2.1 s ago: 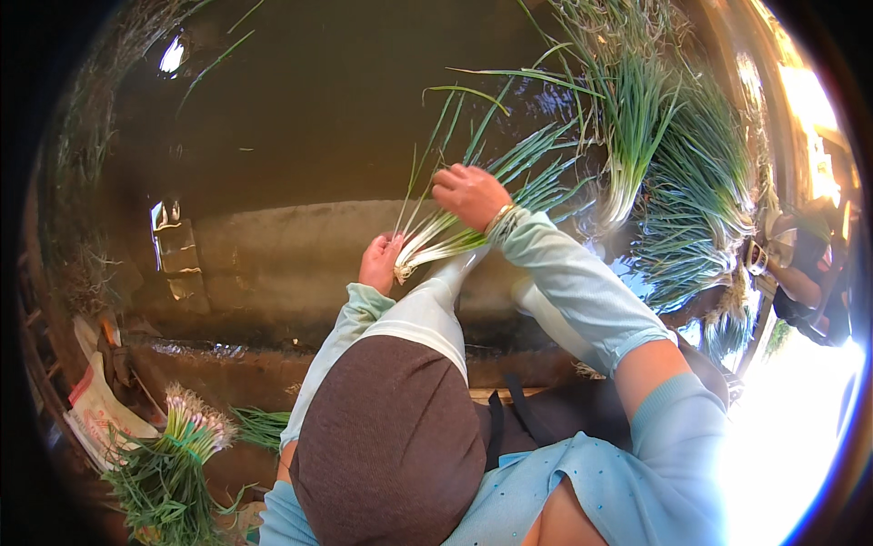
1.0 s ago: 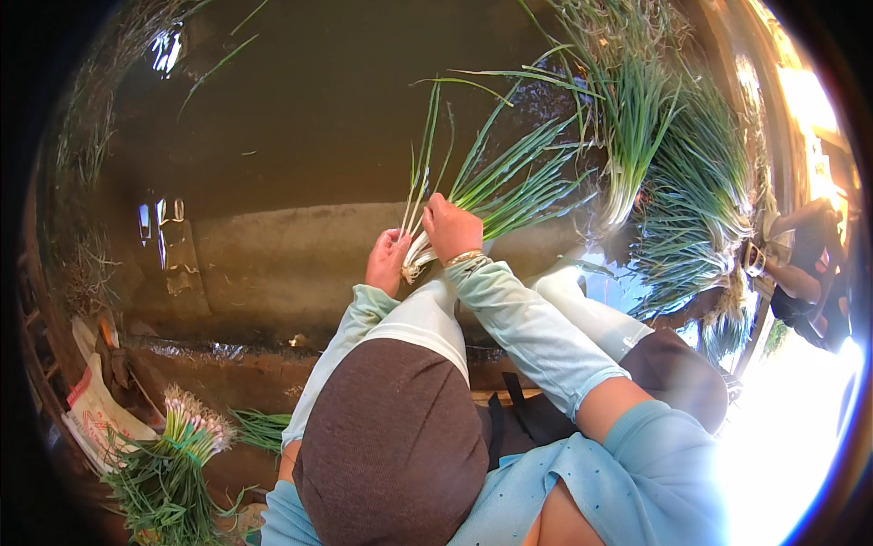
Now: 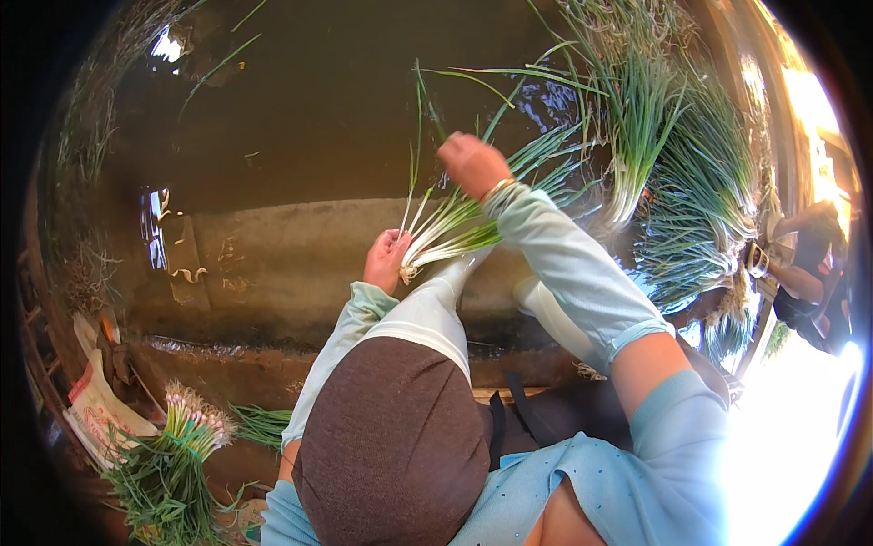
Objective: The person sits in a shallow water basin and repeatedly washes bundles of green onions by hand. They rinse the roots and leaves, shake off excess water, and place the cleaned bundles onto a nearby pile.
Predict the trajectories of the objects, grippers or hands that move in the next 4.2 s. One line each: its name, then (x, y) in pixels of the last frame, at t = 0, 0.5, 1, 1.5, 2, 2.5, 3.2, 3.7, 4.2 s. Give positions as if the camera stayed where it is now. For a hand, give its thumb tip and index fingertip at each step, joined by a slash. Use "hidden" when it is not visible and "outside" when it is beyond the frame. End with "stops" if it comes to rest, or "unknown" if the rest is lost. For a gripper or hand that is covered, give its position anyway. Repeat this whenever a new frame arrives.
small bunch of green onions: (475, 212) (488, 197) outside (339, 101) (375, 144) (386, 149) (372, 129) (792, 348) (707, 478)
left hand: (406, 238)/(407, 234) (396, 261)/(400, 265) (153, 113)/(125, 79) (371, 180)/(355, 167) (407, 226)/(409, 215) (421, 235)/(428, 229) (300, 123)/(321, 106) (556, 89)/(583, 48) outside
right hand: (456, 159)/(453, 154) (425, 218)/(405, 205) (520, 135)/(519, 129) (488, 189)/(491, 183) (446, 195)/(445, 198) (406, 215)/(412, 208) (415, 121)/(404, 75) (805, 344)/(803, 334) (707, 468)/(707, 477)

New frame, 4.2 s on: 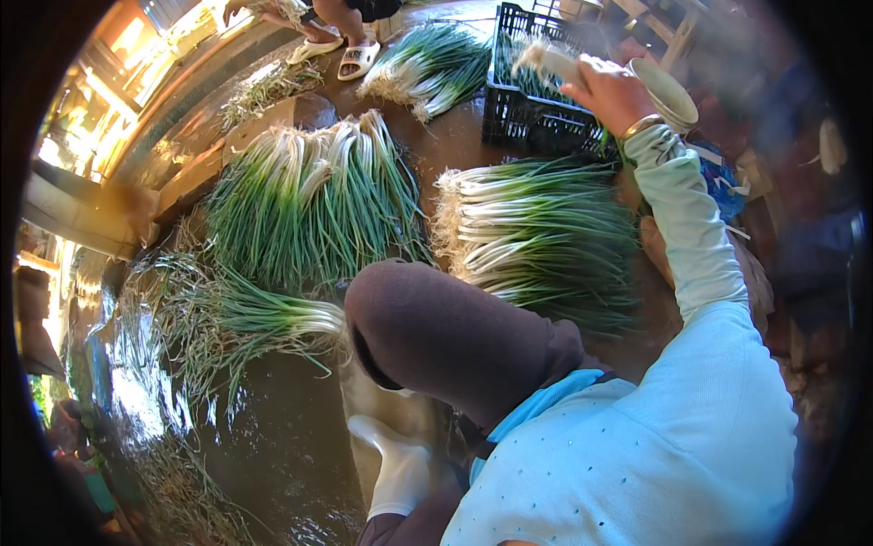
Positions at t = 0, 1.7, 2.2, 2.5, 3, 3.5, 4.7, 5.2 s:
large bunch of green onions: (270, 314) (265, 315) (173, 454) (285, 488) (299, 483) (309, 486) (331, 511) (168, 515)
small bunch of green onions: hidden hidden hidden hidden hidden hidden (301, 433) (167, 333)
left hand: outside (296, 520)/(287, 511) (232, 480)/(227, 456) (323, 476)/(315, 471) (356, 466)/(349, 463) (381, 468)/(366, 463) (368, 471)/(372, 465) (199, 538)/(183, 518)
right hand: (560, 91)/(580, 77) (320, 330)/(316, 299) (225, 455)/(206, 436) (368, 412)/(366, 412) (228, 346)/(225, 342) (341, 457)/(343, 448) (337, 412)/(335, 406) (201, 301)/(198, 300)

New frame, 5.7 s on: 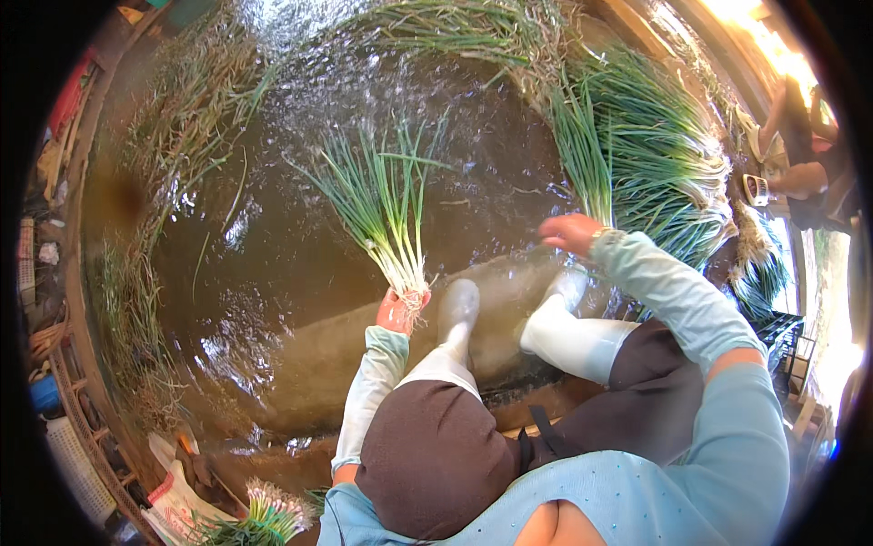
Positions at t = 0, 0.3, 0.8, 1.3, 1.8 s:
large bunch of green onions: (385, 222) (389, 231) (394, 240) (392, 240) (384, 234)
left hand: (412, 289)/(413, 280) (418, 310)/(420, 296) (419, 319)/(422, 307) (421, 315)/(419, 304) (411, 305)/(408, 300)
right hand: (547, 243)/(543, 232) (438, 233)/(435, 233) (416, 257)/(430, 245) (432, 256)/(432, 262) (434, 314)/(441, 310)

